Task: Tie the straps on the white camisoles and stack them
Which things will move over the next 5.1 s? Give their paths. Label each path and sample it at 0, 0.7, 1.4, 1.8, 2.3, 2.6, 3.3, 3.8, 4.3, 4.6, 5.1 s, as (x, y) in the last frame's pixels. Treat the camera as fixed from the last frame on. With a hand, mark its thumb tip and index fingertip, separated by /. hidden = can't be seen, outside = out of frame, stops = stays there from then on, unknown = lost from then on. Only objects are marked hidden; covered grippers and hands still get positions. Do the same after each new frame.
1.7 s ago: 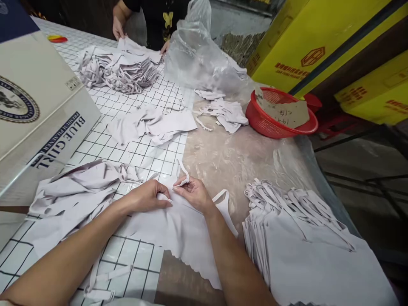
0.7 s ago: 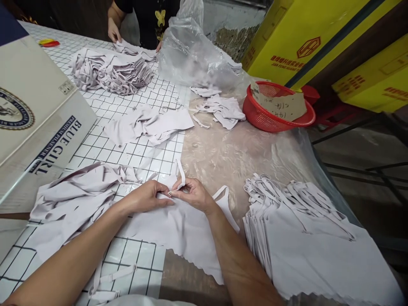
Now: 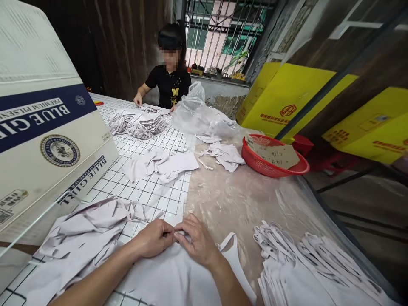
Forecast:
white camisole with scalloped hem: (178, 276) (186, 281) (186, 283) (183, 285) (184, 285) (187, 293) (184, 298) (183, 302) outside (181, 302) outside
left hand: (178, 239)/(165, 244) (171, 250)/(163, 250) (173, 249)/(165, 252) (172, 250)/(168, 253) (176, 251)/(171, 255) (173, 254)/(170, 256) (173, 256)/(175, 256) (174, 258)/(170, 260) (173, 260)/(173, 262) (173, 255)/(172, 261) (134, 275)/(124, 271)
right hand: (175, 235)/(173, 234) (172, 243)/(175, 246) (173, 242)/(176, 247) (176, 244)/(180, 249) (179, 249)/(180, 256) (175, 250)/(180, 254) (175, 250)/(178, 253) (172, 255)/(174, 258) (177, 255)/(177, 243) outside/(188, 283) outside

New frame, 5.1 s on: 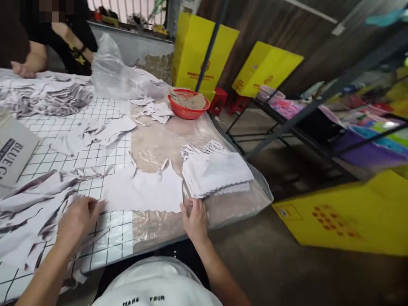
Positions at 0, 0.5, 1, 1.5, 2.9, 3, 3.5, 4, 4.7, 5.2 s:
white camisole with scalloped hem: (145, 192) (137, 183) (150, 148) (202, 160) (222, 165) stops
white camisole with scalloped hem: (73, 140) (73, 140) (73, 140) (73, 140) (73, 140) (76, 137) (83, 129) (122, 188) (143, 189) (137, 193)
left hand: (103, 198)/(97, 202) (109, 211)/(89, 213) (120, 133)/(115, 137) (202, 176)/(195, 173) (117, 157)/(122, 156) (88, 150)/(89, 146) (72, 127)/(78, 133) (102, 140)/(105, 153) (120, 183)/(121, 181) (103, 185)/(106, 187)
right hand: (181, 202)/(184, 199) (185, 203)/(184, 204) (224, 136)/(228, 135) (247, 155)/(252, 158) (150, 156)/(147, 152) (109, 168)/(103, 163) (103, 154)/(103, 151) (125, 155)/(117, 151) (148, 166)/(150, 167) (159, 173)/(154, 173)

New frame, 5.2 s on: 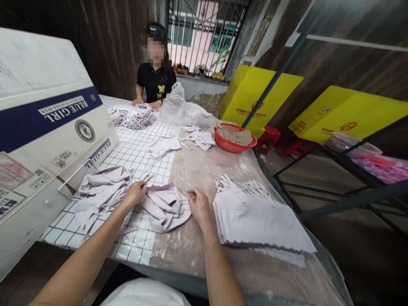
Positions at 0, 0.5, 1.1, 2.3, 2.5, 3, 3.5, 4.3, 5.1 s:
white camisole with scalloped hem: (166, 207) (165, 208) (165, 205) (173, 249) (165, 226) (160, 193) (169, 191) (190, 205) (172, 183)
left hand: (145, 188)/(146, 190) (166, 182)/(159, 190) (171, 175)/(171, 181) (135, 229)/(138, 221) (138, 246)/(144, 232) (163, 184)/(164, 186) (153, 182)/(152, 182) (167, 233)/(166, 232) unknown
right hand: (192, 196)/(187, 194) (169, 190)/(166, 184) (177, 189)/(176, 180) (210, 195)/(208, 199) (194, 193)/(198, 194) (180, 185)/(178, 192) (207, 174)/(207, 185) (229, 162)/(222, 168) (238, 165)/(236, 167)

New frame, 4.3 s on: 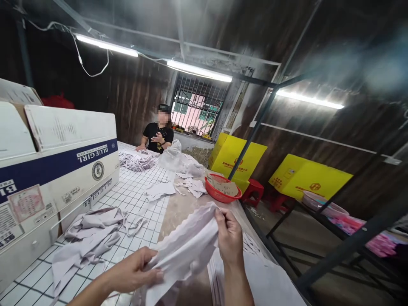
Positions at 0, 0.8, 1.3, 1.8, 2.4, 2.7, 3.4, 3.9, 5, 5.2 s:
white camisole with scalloped hem: (185, 251) (170, 227) (169, 219) (140, 250) (159, 243) (161, 254) (148, 210) (164, 242) (166, 235) (169, 232)
right hand: (216, 209)/(212, 215) (222, 212)/(221, 214) (204, 195)/(207, 198) (166, 235)/(162, 231) (179, 222)/(175, 213) (179, 219)/(174, 216) (218, 223)/(216, 229) (172, 206)/(171, 203) (181, 199)/(184, 202) (195, 196)/(198, 200)

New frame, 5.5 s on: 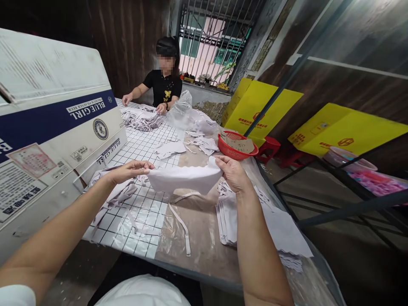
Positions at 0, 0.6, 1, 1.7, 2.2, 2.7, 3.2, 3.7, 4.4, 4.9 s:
white camisole with scalloped hem: (185, 178) (192, 138) (162, 208) (163, 208) (166, 211) (168, 213) (168, 206) (168, 211) stops
left hand: (150, 170)/(147, 174) (160, 127)/(152, 128) (135, 207)/(129, 212) (141, 213)/(141, 200) (154, 209)/(152, 194) (195, 210)/(197, 196) stops
right hand: (215, 158)/(213, 157) (231, 137)/(231, 138) (207, 221)/(202, 218) (189, 214)/(191, 202) (189, 205)/(191, 194) (184, 170)/(183, 171) (203, 190)/(197, 182) (186, 192)/(186, 190) (196, 191)/(200, 198) (200, 206)/(199, 205)

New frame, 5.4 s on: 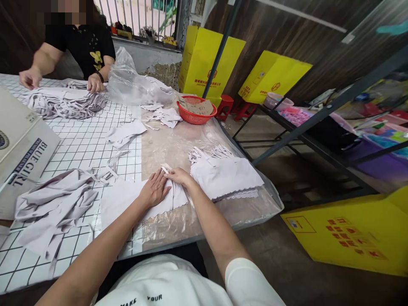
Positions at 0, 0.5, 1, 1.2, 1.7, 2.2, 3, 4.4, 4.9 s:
white camisole with scalloped hem: (142, 198) (138, 201) (149, 197) stops
left hand: (169, 187)/(169, 175) (169, 187)/(168, 173) (160, 177)/(160, 175) (162, 173)/(162, 168) (161, 170)/(160, 169) (159, 171)/(159, 177) (159, 184)/(157, 187) stops
right hand: (165, 175)/(170, 180) (178, 200)/(176, 204) (164, 161)/(163, 165) (162, 162)/(161, 169) (158, 166)/(160, 172) (157, 170)/(159, 172) (157, 178)/(159, 178) (159, 180)/(163, 181) (162, 180)/(164, 181)

